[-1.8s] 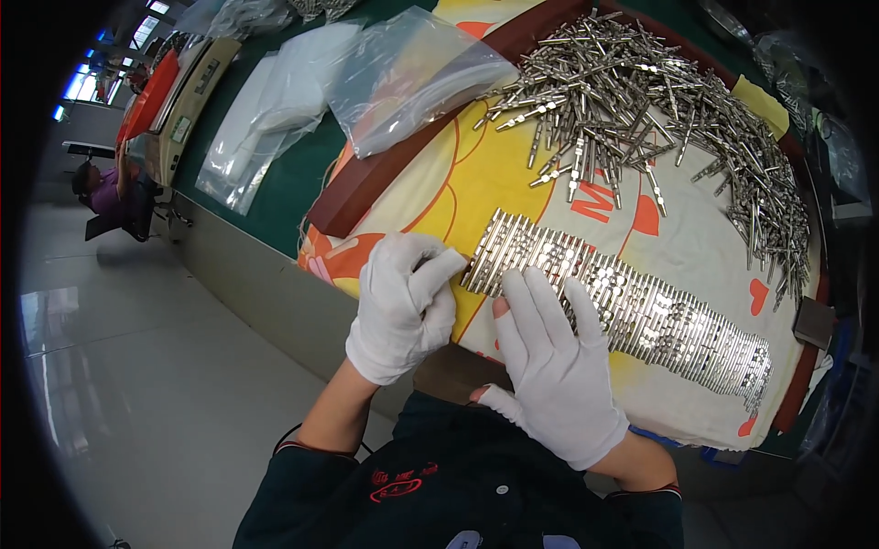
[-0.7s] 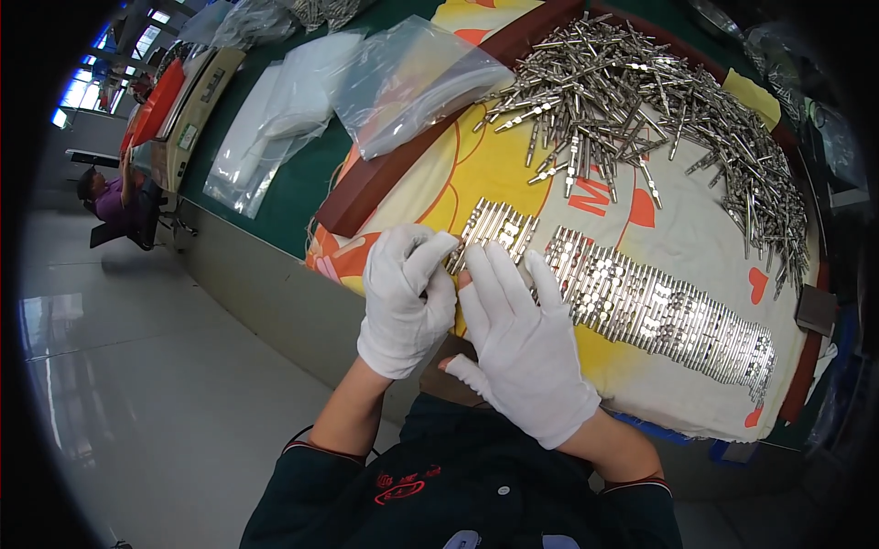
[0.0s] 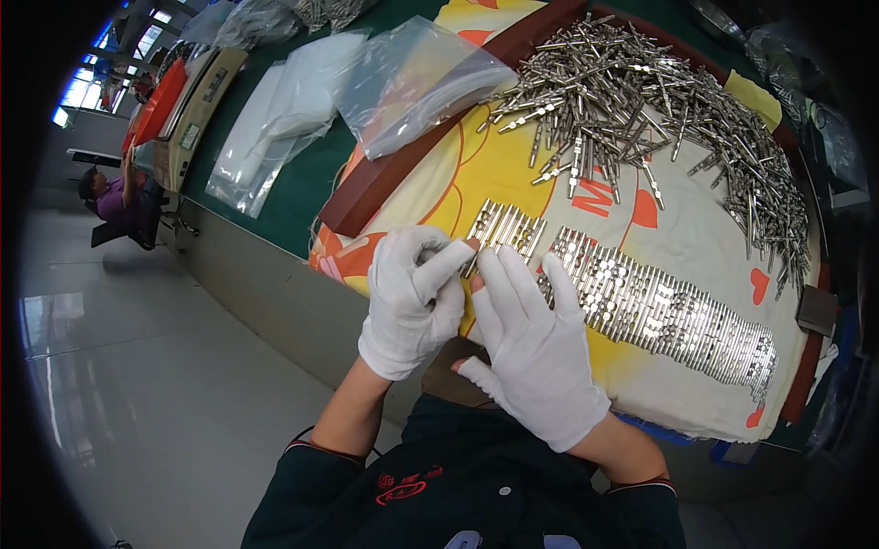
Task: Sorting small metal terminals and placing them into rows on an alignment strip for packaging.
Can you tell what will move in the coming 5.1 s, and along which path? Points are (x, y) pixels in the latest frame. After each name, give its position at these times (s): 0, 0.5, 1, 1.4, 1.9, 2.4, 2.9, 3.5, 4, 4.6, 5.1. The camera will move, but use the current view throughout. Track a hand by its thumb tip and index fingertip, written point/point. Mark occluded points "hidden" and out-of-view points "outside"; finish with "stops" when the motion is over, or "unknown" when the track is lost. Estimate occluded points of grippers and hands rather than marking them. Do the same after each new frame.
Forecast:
silver metal terminal pin: hidden hidden hidden (495, 247) (498, 246) (497, 238) (495, 239) (494, 249) (521, 304) (525, 310) (511, 320)
left hand: (446, 278)/(465, 250) (466, 287)/(479, 263) (462, 287)/(474, 269) (461, 284)/(473, 269) (469, 283)/(474, 265) (470, 282)/(471, 261) (469, 281)/(467, 262) (488, 295)/(492, 283) (530, 330)/(510, 352) (518, 335)/(495, 357) (504, 333)/(496, 363)
right hand: (460, 372)/(480, 286) (491, 350)/(501, 280) (495, 349)/(507, 287) (579, 311)/(560, 270) (554, 211)/(517, 202) (554, 208)/(518, 201) (537, 205)/(516, 202) (497, 215)/(493, 227) (496, 240)/(484, 256) (519, 244)/(515, 301) (516, 263)/(504, 292)

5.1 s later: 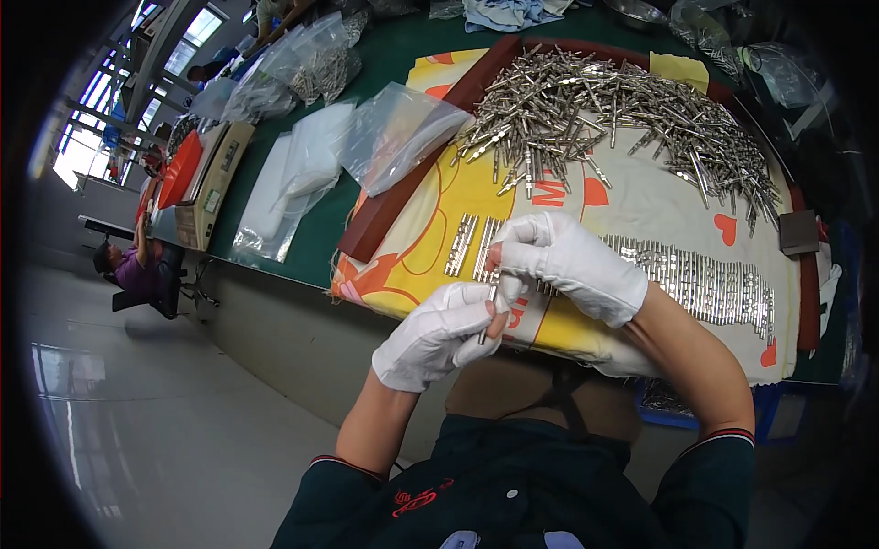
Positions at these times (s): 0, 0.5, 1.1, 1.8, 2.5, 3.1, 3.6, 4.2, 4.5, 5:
silver metal terminal pin: (494, 294) (501, 268) (475, 260) hidden hidden hidden hidden hidden hidden hidden
long row of metal pins: (659, 273) (659, 273) (659, 273) (659, 273) (659, 273) (659, 273) (622, 277) (650, 282) stops
left hand: (487, 300)/(489, 331) (484, 285)/(492, 320) (459, 286)/(459, 274) (472, 288)/(480, 259) (492, 313)/(486, 267) (492, 315)/(483, 266) (536, 354)/(535, 291) (541, 354)/(536, 283) (535, 361)/(530, 280) (561, 364)/(525, 280)
right hand: (488, 247)/(486, 274) (519, 194)/(519, 258) (571, 169)/(599, 229) (708, 173)/(701, 190) (749, 187)/(738, 177) (732, 176)/(717, 184) (717, 167)/(709, 197) (666, 180)/(692, 218) (662, 180)/(689, 217) (657, 183)/(686, 217)

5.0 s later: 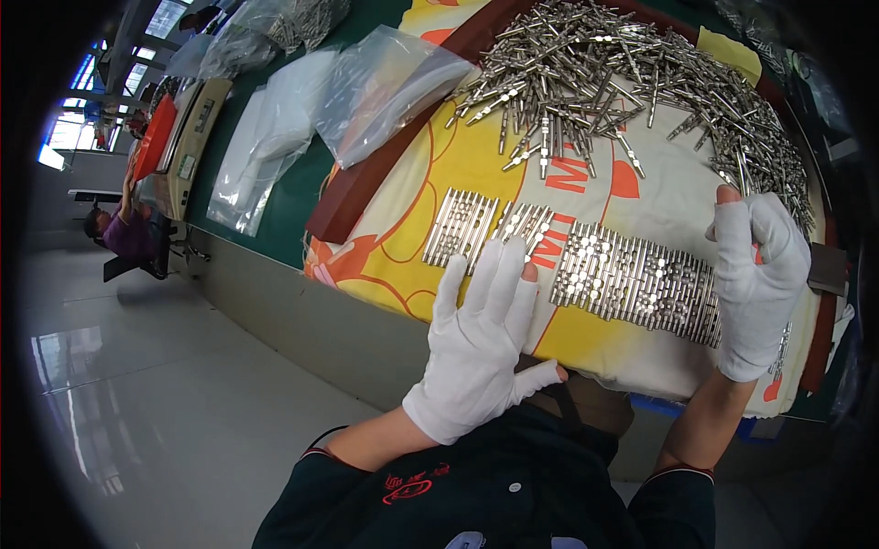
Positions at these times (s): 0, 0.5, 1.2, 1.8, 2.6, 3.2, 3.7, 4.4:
left hand: (560, 375)/(529, 276) (546, 348)/(497, 254) (500, 301)/(506, 250) (495, 315)/(496, 284) (495, 313)/(486, 261) (490, 307)/(493, 264) (483, 278)/(474, 273) (466, 284)/(457, 288)
right hand: (709, 193)/(734, 243) (671, 218)/(680, 222) (548, 350)/(541, 298) (516, 364)/(521, 286) (512, 358)/(524, 286) (532, 357)/(535, 293) (554, 325)/(553, 280) (556, 257)/(535, 213)

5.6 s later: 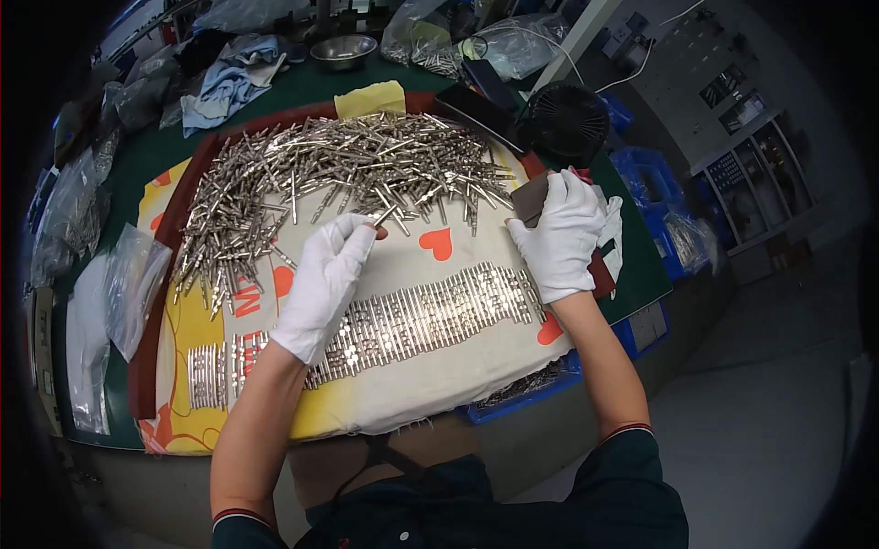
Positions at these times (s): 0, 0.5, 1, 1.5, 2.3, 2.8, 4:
gray sanding block: (532, 199) (542, 193) (458, 229) (467, 236) (482, 213) (453, 205) (440, 218)
silver metal terminal pin: (376, 224) (381, 229) (402, 265) (415, 273) (409, 254) (409, 278) (408, 282)
left hand: (370, 229)/(379, 243) (374, 230)/(382, 241) (389, 266)/(399, 278) (403, 271)/(409, 278) (393, 257)/(401, 267) (397, 274)/(401, 304) (391, 272)/(386, 303)
right hand: (513, 222)/(553, 174) (528, 221)/(556, 164) (470, 271)/(434, 205) (474, 280)/(450, 214) (480, 240)/(474, 182) (456, 262)/(435, 195) (454, 269)/(421, 200)

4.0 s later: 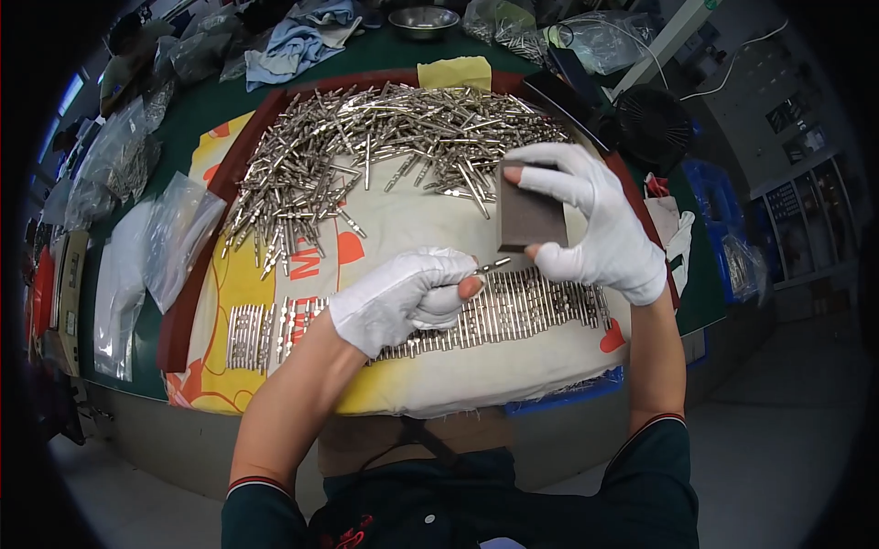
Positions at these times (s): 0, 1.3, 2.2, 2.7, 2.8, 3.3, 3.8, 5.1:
gray sanding block: (530, 209) (597, 215) stops
silver metal terminal pin: (482, 269) (273, 292) hidden hidden hidden hidden hidden hidden
left hand: (466, 256)/(456, 288) (270, 312)/(268, 314) (328, 371)/(285, 292) (339, 383)/(299, 303) (338, 383)/(297, 305) (258, 343)/(229, 309) (239, 341)/(227, 327) (235, 347)/(231, 331)
right hand: (534, 263)/(511, 186) (560, 317)/(559, 268) (540, 328)/(538, 305) (499, 348)/(489, 317) (438, 380)/(418, 341) (355, 412)/(326, 363) (342, 414)/(313, 372) (380, 401)/(363, 365)

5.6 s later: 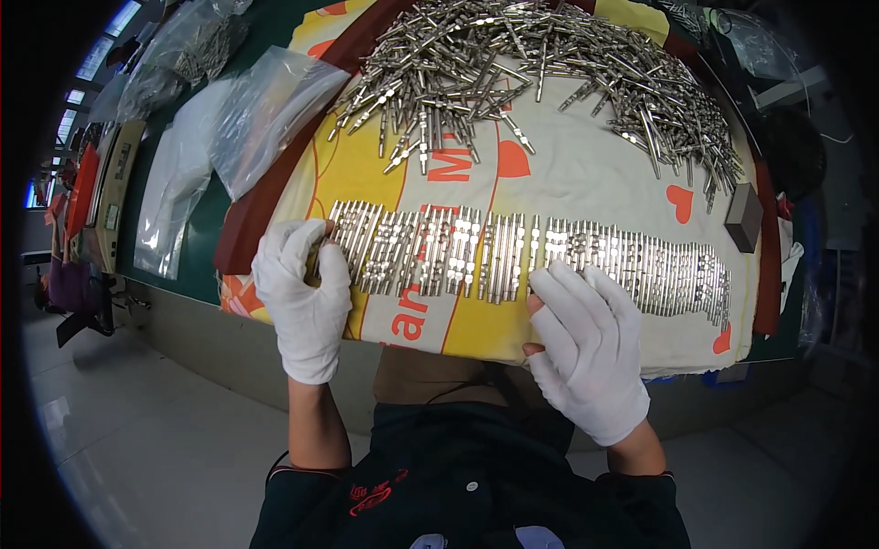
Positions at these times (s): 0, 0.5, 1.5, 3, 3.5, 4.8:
gray sanding block: (743, 217) (743, 217) (743, 217) (743, 217) (743, 217) (660, 191)
silver metal terminal pin: hidden hidden (533, 252) (537, 260) (615, 212) (605, 209)
long row of metal pins: (597, 258) (608, 266) (608, 264) (677, 297) stops
right hand: (540, 351)/(535, 301) (508, 356)/(499, 306) (527, 356)/(529, 308) (554, 228)/(556, 214) (674, 213)/(687, 197) (679, 234)/(672, 152)

